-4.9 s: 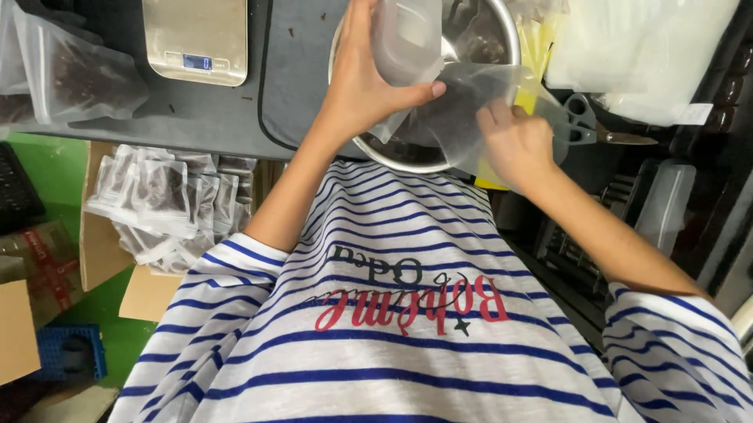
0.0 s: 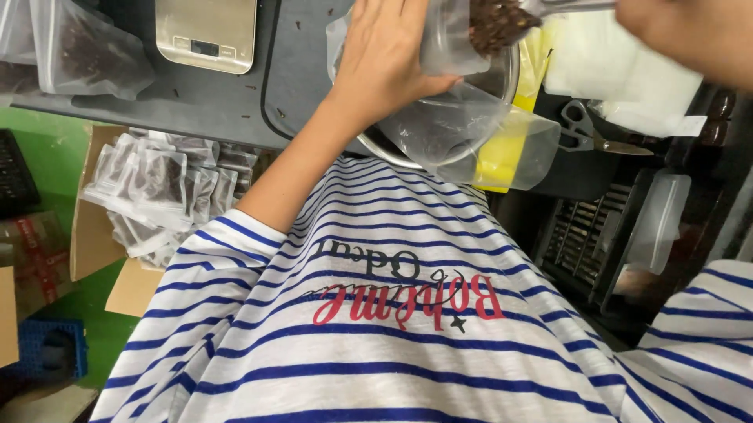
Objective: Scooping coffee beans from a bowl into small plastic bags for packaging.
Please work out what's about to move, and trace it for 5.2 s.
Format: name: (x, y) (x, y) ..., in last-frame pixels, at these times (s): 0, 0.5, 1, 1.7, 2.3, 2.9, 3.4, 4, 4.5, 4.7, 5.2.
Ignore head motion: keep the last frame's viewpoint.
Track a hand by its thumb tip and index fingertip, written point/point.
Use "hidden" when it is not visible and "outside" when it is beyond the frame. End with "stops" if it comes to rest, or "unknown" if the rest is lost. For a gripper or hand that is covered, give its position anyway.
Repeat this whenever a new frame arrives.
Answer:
frosted zip pouch: (433, 47) (395, 37) (310, 26) (206, 13) (206, 13) (206, 13) (206, 13) (195, 8) (185, 2) (212, 15) (410, 83)
metal spoon: hidden hidden (494, 146) (478, 108) (473, 134) (522, 142) (542, 143) (556, 147) (557, 147) (558, 146) (599, 141)
clear plastic supply bag of beans: (471, 139) (471, 139) (471, 139) (454, 137) (438, 119) (436, 125) (428, 121) stops
left hand: (455, 77)/outside (430, 55)/outside unknown

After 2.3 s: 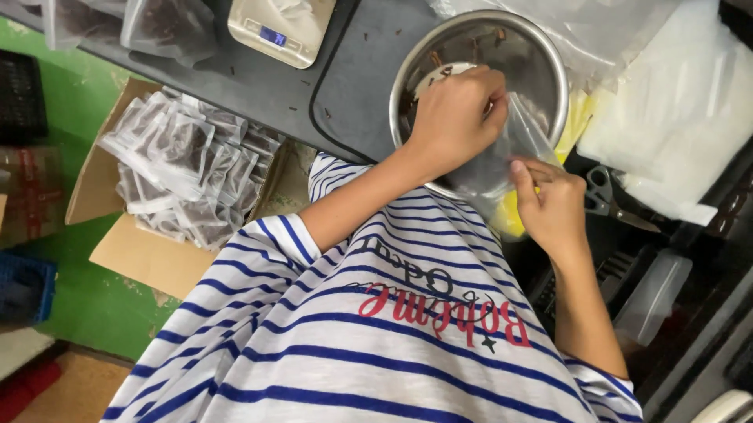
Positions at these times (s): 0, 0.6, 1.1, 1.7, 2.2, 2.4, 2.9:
frosted zip pouch: (289, 9) (289, 9) (289, 9) outside outside (301, 8) (476, 118)
metal spoon: (524, 179) (566, 196) (585, 202) (597, 208) (598, 209) (600, 209) (649, 216)
clear plastic supply bag of beans: (500, 159) (493, 163) (485, 157) stops
left hand: (496, 96)/(485, 110) (501, 101)/(494, 112) (452, 73)/(458, 75) unknown
right hand: (518, 164)/(511, 165) (628, 213)/(606, 211) (657, 228)/(634, 224) (667, 236)/(645, 238) (669, 238)/(645, 234) (670, 239)/(650, 238) outside/(719, 255)

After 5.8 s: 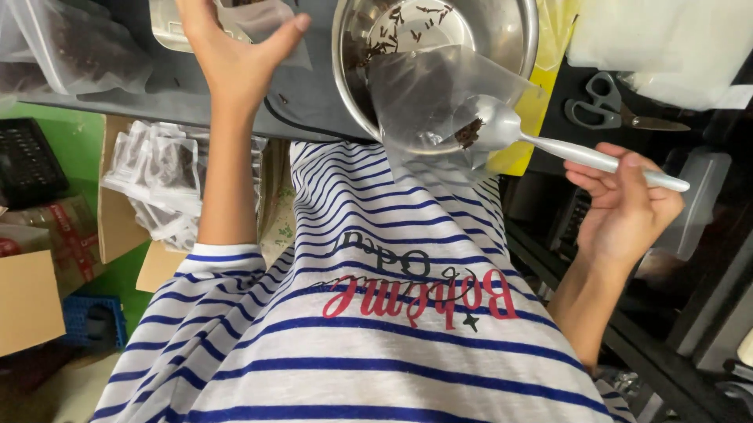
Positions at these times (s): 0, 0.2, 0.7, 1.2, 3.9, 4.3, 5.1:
frosted zip pouch: hidden (299, 21) (311, 24) (333, 32) outside (319, 63) (316, 129)
metal spoon: (553, 146) (562, 146) (581, 143) (591, 148) (457, 139) stops
right hand: (627, 155)/(610, 156) (643, 158)/(622, 161) (660, 156)/(638, 160) (675, 166)/(652, 169) (483, 65)/(513, 19) (331, 110)/outside (317, 106)/(318, 112)

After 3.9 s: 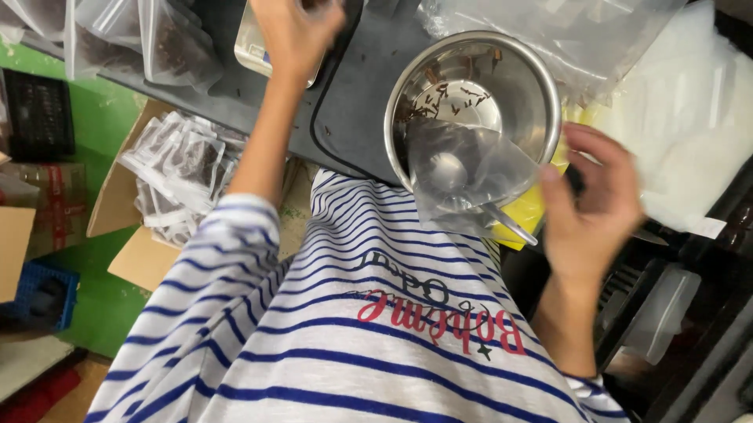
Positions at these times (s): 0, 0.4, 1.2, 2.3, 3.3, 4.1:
frosted zip pouch: (315, 7) (405, 122) (392, 173) outside hidden hidden
left hand: (336, 6)/(308, 3) (429, 156)/(359, 62) (394, 161)/(398, 164) (270, 138)/(275, 127) (414, 112)/(424, 99) (459, 103)/(471, 100)
right hand: (545, 161)/(575, 135) (402, 160)/(423, 74) (396, 155)/(397, 160) outside (672, 117)/(674, 130) (690, 148)/(674, 142)

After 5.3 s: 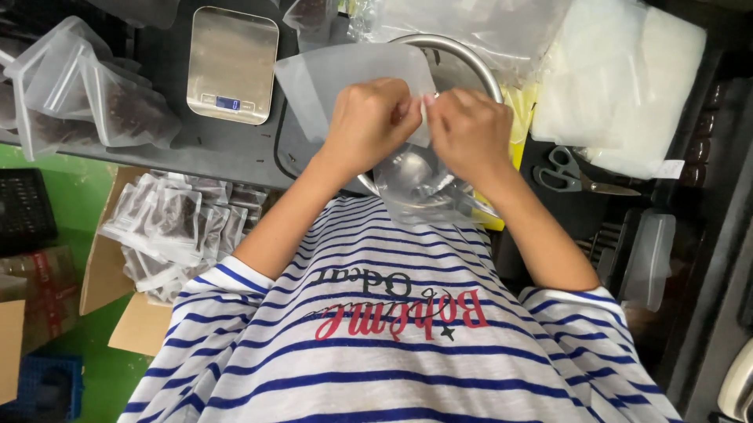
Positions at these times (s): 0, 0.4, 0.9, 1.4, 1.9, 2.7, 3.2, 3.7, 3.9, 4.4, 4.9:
metal spoon: (453, 193) (453, 193) (453, 193) (453, 193) (453, 193) (453, 193) (453, 193) (454, 131) (452, 147) (448, 187) (498, 155)
clear plastic supply bag of beans: (424, 186) (424, 186) (424, 186) (424, 186) (424, 186) (424, 186) (424, 186) (434, 151) (425, 168) (434, 173) (427, 163)
frosted zip pouch: (347, 85) (393, 59) (383, 63) (436, 67) (435, 76) (450, 90) (376, 98) (345, 163) (334, 158) (317, 152) (327, 138)
left hand: (416, 99)/(400, 120) (402, 88)/(383, 104) (438, 131)/(429, 137) (363, 34)/(343, 3) (367, 39)/(341, 14) (361, 61)/(354, 60) (408, 132)/(387, 68) (338, 118)/(361, 121) (317, 112)/(351, 114) (287, 129)/(338, 109) (333, 138)/(334, 111)
right hand: (429, 105)/(438, 119) (442, 83)/(454, 90) (456, 130)/(444, 78) (461, 129)/(497, 78) (455, 139)/(489, 92) (478, 143)/(495, 103) (531, 187)/(518, 196) (477, 141)/(472, 136) (476, 174)/(470, 178) (463, 180)/(462, 192) (512, 155)/(514, 156)

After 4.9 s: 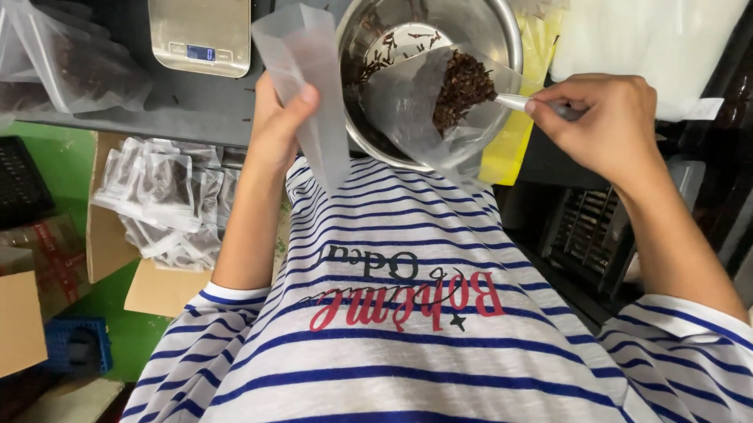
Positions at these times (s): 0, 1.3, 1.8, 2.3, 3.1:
metal spoon: (513, 102) (514, 30) (441, 143) (460, 134) (559, 114)
clear plastic supply bag of beans: (429, 115) (429, 115) (434, 125) (444, 123) (447, 125)
frosted zip pouch: (308, 92) hidden hidden (361, 43) (386, 46)
right hand: (531, 101)/(533, 102) (587, 61)/(604, 63) (482, 123)/(477, 127) (472, 132)/(468, 136) (585, 110)/(596, 107)

